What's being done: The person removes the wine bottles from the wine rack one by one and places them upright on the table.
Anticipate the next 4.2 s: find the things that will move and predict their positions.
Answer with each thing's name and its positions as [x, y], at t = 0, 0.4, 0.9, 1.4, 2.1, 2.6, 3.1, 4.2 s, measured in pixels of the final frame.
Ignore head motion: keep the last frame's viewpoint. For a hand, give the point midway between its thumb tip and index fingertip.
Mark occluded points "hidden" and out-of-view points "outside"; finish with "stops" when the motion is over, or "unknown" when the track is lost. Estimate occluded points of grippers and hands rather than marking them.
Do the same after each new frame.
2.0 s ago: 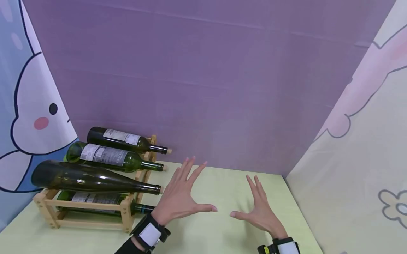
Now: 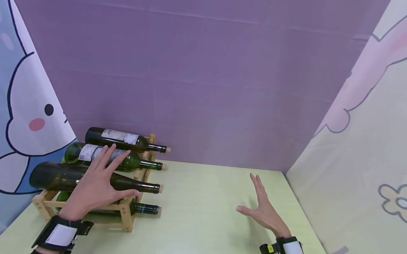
left hand: [134, 168] [128, 169] [121, 172] [117, 173] [117, 176] [116, 179] [115, 181] [119, 174]

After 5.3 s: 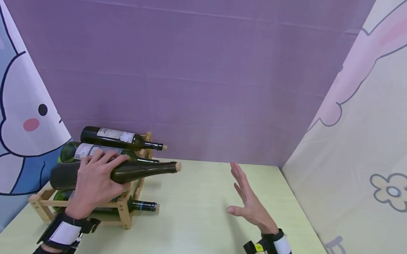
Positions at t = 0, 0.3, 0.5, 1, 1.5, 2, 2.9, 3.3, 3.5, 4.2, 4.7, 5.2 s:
dark olive wine bottle with sloping shoulders: [109, 174] [115, 172] [119, 170] [130, 167] [142, 166] [160, 164] [183, 175] [191, 181] [193, 184] [199, 191] [204, 197] [207, 199]
left hand: [132, 167] [135, 165] [138, 164] [147, 162] [157, 160] [172, 160] [191, 172] [199, 176] [202, 180] [208, 188] [213, 193] [216, 193]

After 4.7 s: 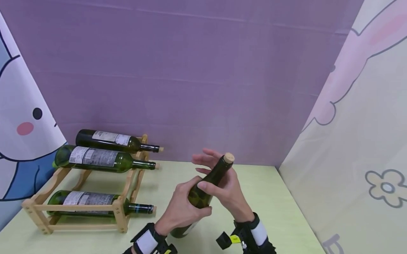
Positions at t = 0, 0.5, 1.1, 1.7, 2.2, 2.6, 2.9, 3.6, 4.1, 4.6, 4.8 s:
dark olive wine bottle with sloping shoulders: [199, 197] [203, 199] [203, 202] [202, 204] [204, 202] [209, 203] [213, 201] [226, 199] [233, 197] [242, 194] [245, 193]
left hand: [209, 193] [212, 193] [212, 197] [213, 200] [210, 197] [199, 193] [188, 187] [162, 180] [149, 183] [140, 186] [137, 187]
right hand: [200, 164] [198, 173] [205, 176] [207, 177] [210, 175] [213, 176] [217, 175] [229, 173] [237, 170] [246, 167] [250, 166]

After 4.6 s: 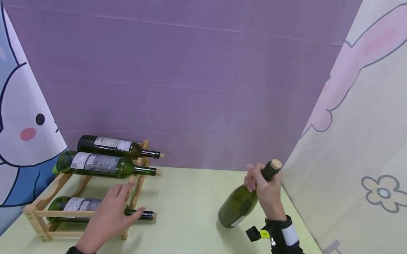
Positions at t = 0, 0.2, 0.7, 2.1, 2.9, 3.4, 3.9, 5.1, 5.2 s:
dark olive wine bottle with sloping shoulders: [244, 199] [247, 198] [254, 192] [265, 178] stops
left hand: [142, 191] [138, 192] [132, 201] [124, 206] [124, 206] [124, 206] [124, 206] [133, 201] [135, 198]
right hand: [247, 172] [251, 171] [258, 164] [266, 147] [265, 144] stops

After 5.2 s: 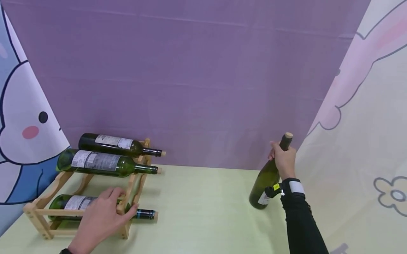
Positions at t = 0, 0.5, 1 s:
left hand: [135, 197] [137, 188] [128, 176]

